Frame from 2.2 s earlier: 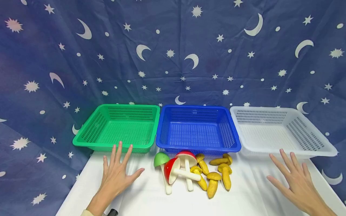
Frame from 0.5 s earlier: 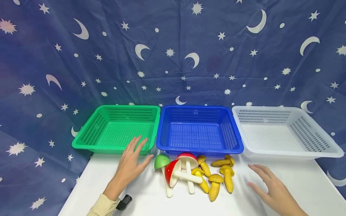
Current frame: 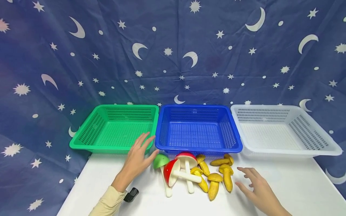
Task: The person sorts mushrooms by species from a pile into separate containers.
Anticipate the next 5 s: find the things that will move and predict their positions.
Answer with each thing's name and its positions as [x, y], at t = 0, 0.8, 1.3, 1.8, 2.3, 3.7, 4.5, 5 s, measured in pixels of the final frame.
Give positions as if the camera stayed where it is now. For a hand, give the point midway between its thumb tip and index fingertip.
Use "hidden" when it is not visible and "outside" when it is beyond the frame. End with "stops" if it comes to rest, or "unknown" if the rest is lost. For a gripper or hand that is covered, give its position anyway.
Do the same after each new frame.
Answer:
yellow toy mushroom: [227, 178] [227, 175] [227, 175] [238, 171] [253, 161] [261, 136] [254, 132] [251, 132]
right hand: [235, 175] [224, 179] [227, 178] [238, 174] [252, 166] [262, 140] [254, 136] [251, 136]

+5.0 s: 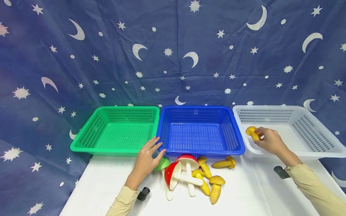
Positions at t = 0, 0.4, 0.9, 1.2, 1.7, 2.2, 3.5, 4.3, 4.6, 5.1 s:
yellow toy mushroom: [254, 134] [252, 136] [249, 138] [250, 139] [253, 141] stops
right hand: [254, 137] [253, 140] [251, 142] [251, 143] [254, 141] [256, 142] [239, 162] [224, 174] [219, 177] [213, 178]

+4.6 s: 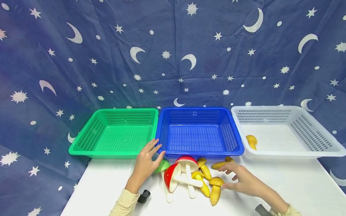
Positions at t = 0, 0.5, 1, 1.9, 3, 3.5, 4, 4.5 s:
yellow toy mushroom: [216, 190] [216, 191] [217, 190] [220, 185] [235, 169] [243, 161] [250, 152] [260, 145]
right hand: [219, 178] [213, 179] [213, 181] [219, 175] [238, 161] [248, 153] [255, 145] [266, 138]

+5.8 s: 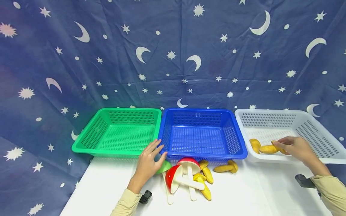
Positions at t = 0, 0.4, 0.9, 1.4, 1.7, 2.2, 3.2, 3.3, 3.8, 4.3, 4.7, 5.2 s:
right hand: [276, 143] [273, 145] [273, 146] [277, 144] [277, 143] [272, 143] [254, 154] [252, 156] [242, 164] [238, 163] [233, 162] [233, 161]

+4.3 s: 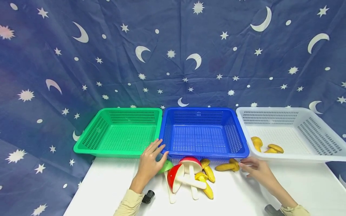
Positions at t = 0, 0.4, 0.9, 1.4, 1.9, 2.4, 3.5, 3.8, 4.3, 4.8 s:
yellow toy mushroom: [228, 166] [228, 166] [228, 167] [233, 170] [243, 170] [254, 169] [284, 148] [287, 146] [290, 145] [292, 146]
right hand: [239, 162] [235, 160] [234, 160] [240, 162] [250, 163] [262, 161] [291, 142] [296, 140] [299, 138] [303, 138]

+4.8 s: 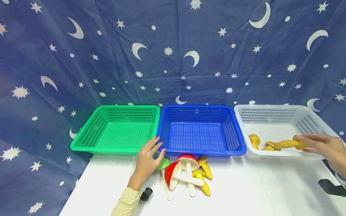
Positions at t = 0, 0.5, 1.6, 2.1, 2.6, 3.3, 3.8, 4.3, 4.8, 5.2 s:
yellow toy mushroom: [289, 144] [290, 144] [283, 147] stops

